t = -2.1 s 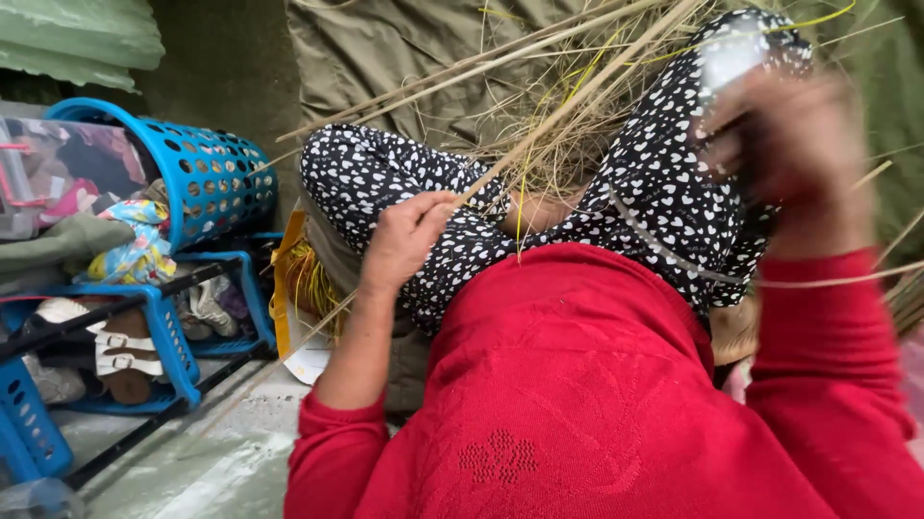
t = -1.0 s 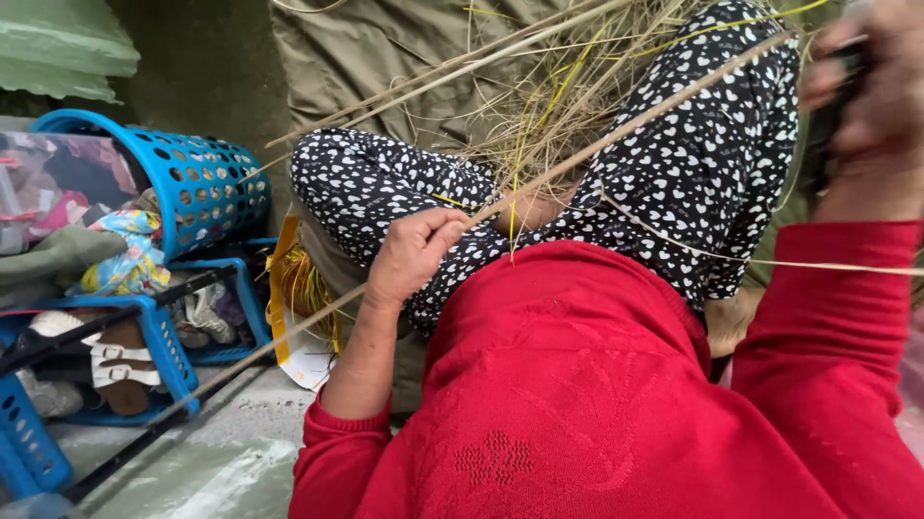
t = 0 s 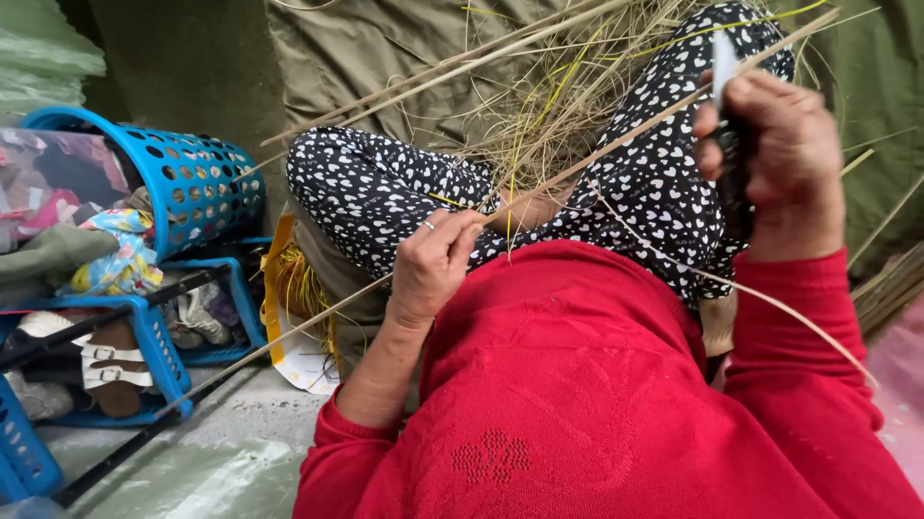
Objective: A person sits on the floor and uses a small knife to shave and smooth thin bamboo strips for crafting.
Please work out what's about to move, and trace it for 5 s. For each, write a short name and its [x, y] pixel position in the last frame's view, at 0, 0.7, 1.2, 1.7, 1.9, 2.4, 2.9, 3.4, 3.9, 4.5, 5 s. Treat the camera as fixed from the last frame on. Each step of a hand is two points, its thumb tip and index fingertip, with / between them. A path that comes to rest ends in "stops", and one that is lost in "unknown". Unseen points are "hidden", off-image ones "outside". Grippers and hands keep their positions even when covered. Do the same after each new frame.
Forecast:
small black-handled knife: [732, 133] [770, 123] [708, 160] [595, 158] [624, 152] [586, 200] [644, 167] [780, 93] [588, 224] [685, 160] [648, 161]
long thin bamboo strip: [527, 196] hidden hidden [577, 112] [586, 117] [587, 128] [575, 158] [571, 166] [578, 166] [585, 173] [570, 162]
right hand: [735, 83]/[712, 74] [772, 82]/[757, 71] [695, 114]/[684, 114] [589, 117]/[580, 109] [625, 106]/[612, 101] [577, 159]/[571, 159] [638, 130]/[619, 115] [792, 34]/[782, 15] [574, 198]/[549, 180] [679, 122]/[663, 104] [630, 150]/[620, 145]

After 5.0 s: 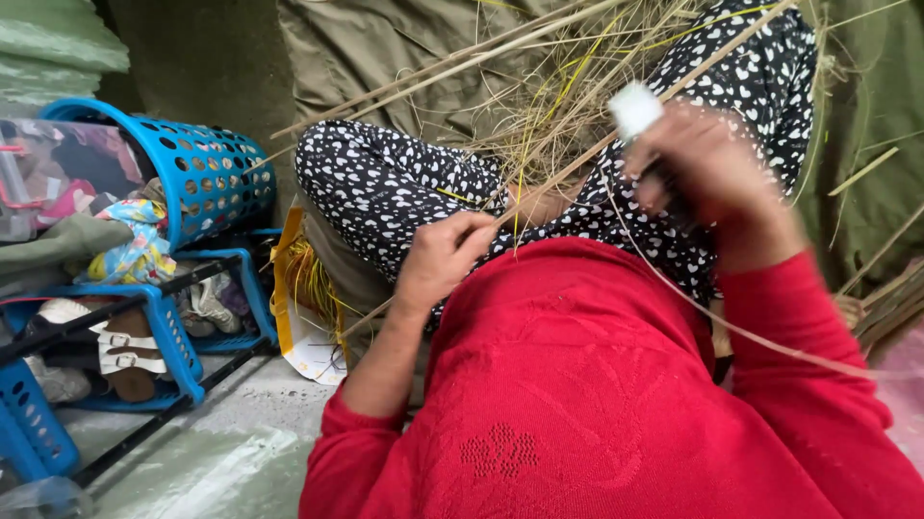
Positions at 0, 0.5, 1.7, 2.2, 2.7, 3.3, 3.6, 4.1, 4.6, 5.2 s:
small black-handled knife: [661, 161] [619, 196] [588, 214] [744, 107] [587, 217] [763, 88] [624, 177] [652, 166] [743, 93] [651, 157]
long thin bamboo strip: [580, 161] [582, 163] [573, 165] [574, 171] [570, 168] [554, 184] [557, 171] [565, 178] [569, 173] [539, 188]
left hand: [491, 236]/[498, 225] [513, 209]/[517, 202] [518, 213]/[523, 209] [479, 244]/[483, 239] [526, 214]/[532, 209] [465, 260]/[470, 257] [489, 245]/[497, 242] [491, 252]/[498, 248] [439, 279]/[447, 277] [529, 202]/[535, 209]
right hand: [643, 150]/[632, 144] [610, 162]/[590, 147] [571, 181]/[558, 176] [734, 55]/[722, 60] [575, 183]/[568, 187] [765, 23]/[754, 26] [604, 156]/[596, 151] [634, 132]/[617, 129] [737, 45]/[726, 31] [641, 117]/[633, 122]

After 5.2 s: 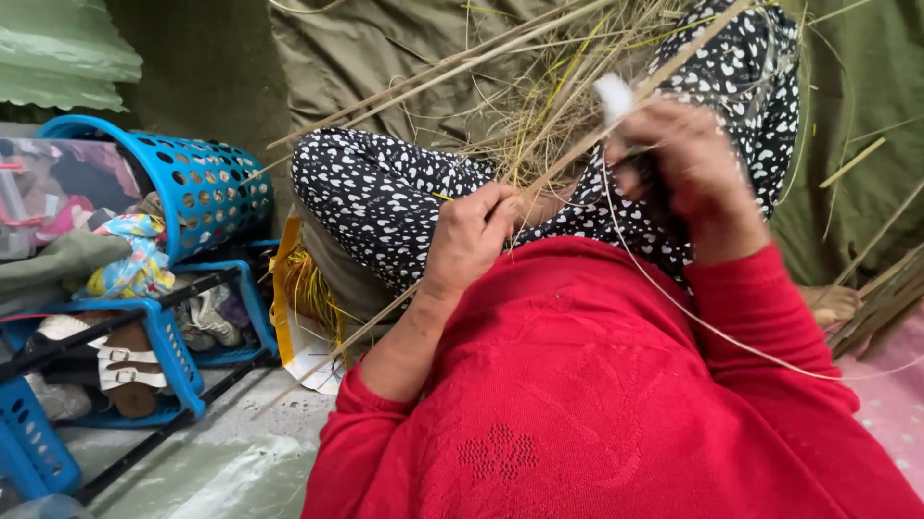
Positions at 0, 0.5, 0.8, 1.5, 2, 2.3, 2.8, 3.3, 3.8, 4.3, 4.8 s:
small black-handled knife: [642, 156] [823, 67] [838, 48] [565, 204] [697, 121] [824, 78] [569, 217] [664, 156] [880, 88] [576, 222] [744, 128]
long thin bamboo strip: [531, 189] [506, 188] [493, 184] [523, 174] [497, 186] [493, 178] [535, 155] [574, 162] [514, 180] [551, 178] [568, 177]
left hand: [521, 203]/[528, 209] [430, 240]/[439, 236] [417, 229]/[425, 233] [511, 173]/[508, 175] [454, 208]/[456, 209] [408, 221]/[411, 216] [496, 193]/[511, 169] [471, 240]/[487, 221] [397, 262]/[410, 244] [497, 228]/[513, 205] [429, 269]/[447, 250]
right hand: [631, 116]/[623, 121] outside outside [545, 162]/[539, 165] [695, 67]/[677, 64] outside/[824, 5] [560, 178]/[540, 144] [656, 115]/[636, 114] [886, 34]/[879, 29] [559, 197]/[534, 181] [749, 82]/[726, 77]

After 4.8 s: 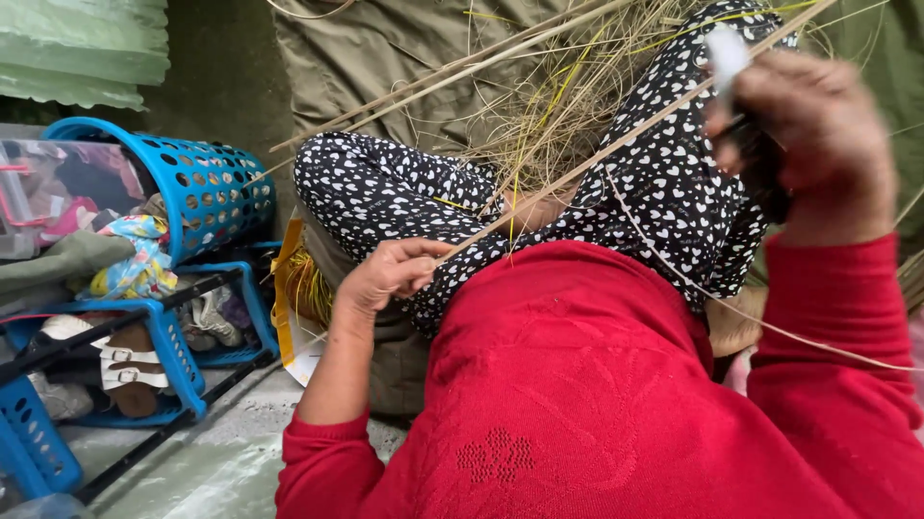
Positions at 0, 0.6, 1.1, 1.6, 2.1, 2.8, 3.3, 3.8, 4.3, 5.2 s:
small black-handled knife: [748, 127] [570, 219] [687, 144] [771, 122] [776, 93] [757, 132] [598, 214] [802, 105] [588, 211] [575, 219]
long thin bamboo strip: [570, 176] [540, 170] [527, 174] [504, 148] [552, 169] [605, 165] [597, 158] [610, 160] [588, 161] [568, 170]
left hand: [431, 267]/[449, 248] [499, 204]/[508, 185] [449, 215]/[459, 205] [451, 204]/[460, 188] [468, 226]/[481, 207] [467, 250]/[484, 233] [500, 234]/[513, 216] [454, 257]/[470, 242] [514, 209]/[524, 191] [534, 203]/[535, 198]
right hand: [753, 80]/[730, 76] [562, 188]/[542, 158] [686, 95]/[665, 89] [788, 69]/[767, 96] [781, 36]/[768, 27] [762, 77]/[750, 85] [592, 187]/[574, 179] [801, 51]/[776, 44] [579, 183]/[558, 168] [569, 190]/[551, 177]

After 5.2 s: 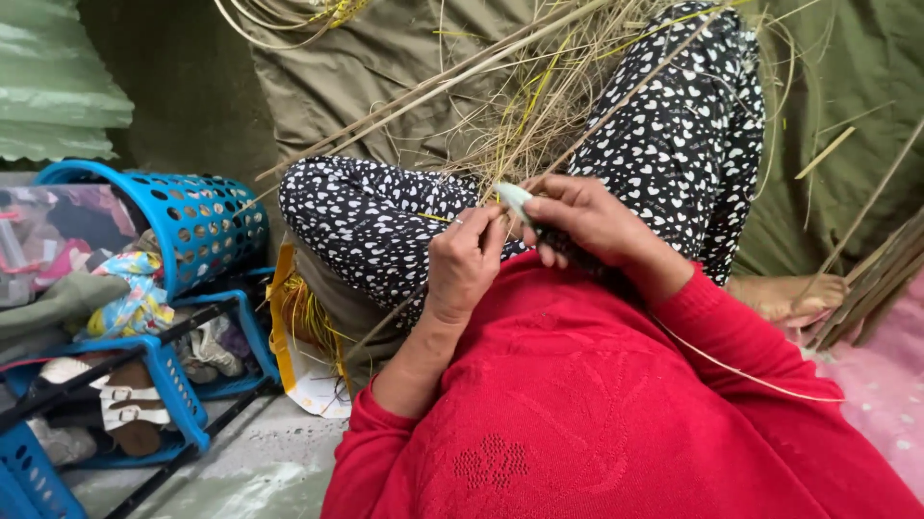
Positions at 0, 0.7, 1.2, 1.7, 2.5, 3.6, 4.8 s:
small black-handled knife: [546, 229] [767, 98] [884, 90] [654, 152] [693, 114] [642, 154] [709, 155]
long thin bamboo strip: [534, 183] [504, 178] [487, 148] [483, 135] [524, 162] [528, 168] [479, 178]
left hand: [504, 217]/[505, 212] [398, 244]/[402, 237] [265, 251]/[270, 247] [366, 221]/[379, 212] [379, 254]/[386, 239] [441, 231]/[450, 215] [389, 244]/[392, 228]
right hand: [537, 202]/[519, 190] [770, 29]/[750, 29] [889, 103]/[861, 17] [650, 106]/[638, 116] [705, 60]/[692, 58] [630, 120]/[613, 109] [702, 113]/[703, 106]

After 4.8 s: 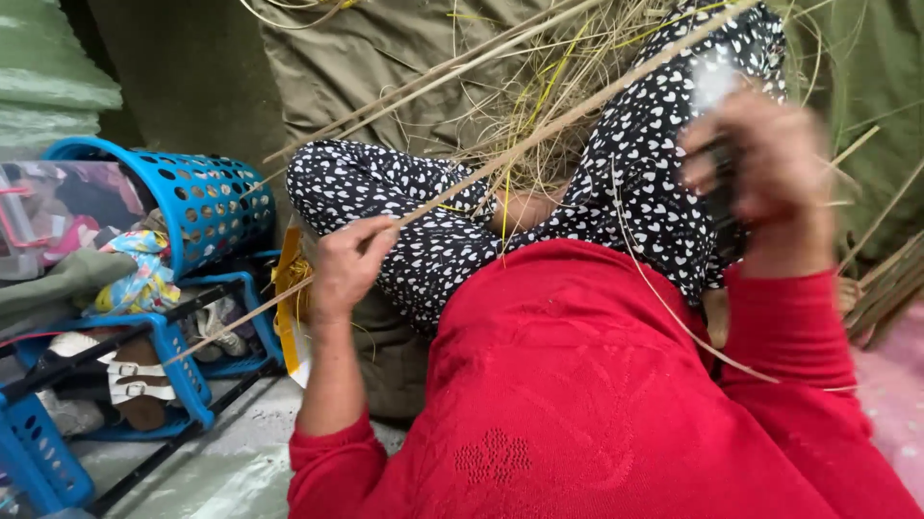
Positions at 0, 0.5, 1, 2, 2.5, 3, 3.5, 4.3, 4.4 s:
small black-handled knife: [722, 151] [670, 145] [787, 98] [634, 181] [636, 179] [647, 173] [655, 174] [673, 163] [674, 166]
long thin bamboo strip: [484, 172] [500, 183] [476, 187] [359, 237] [363, 233] [367, 229] [360, 227] [350, 235] [349, 233]
left hand: [391, 236]/[395, 221] [405, 239]/[408, 227] [346, 253]/[352, 241] [611, 133]/[638, 137] [634, 136]/[642, 140] [652, 129]/[662, 120] [656, 127]/[648, 126] [641, 113]/[651, 100] [630, 106]/[649, 90]
right hand: [716, 107]/[718, 99] [669, 94]/[653, 91] [806, 37]/[787, 32] [641, 155]/[706, 68] [647, 149]/[710, 71] [660, 142]/[701, 74] [667, 142]/[684, 84] [685, 128]/[700, 69] [682, 129]/[706, 65]

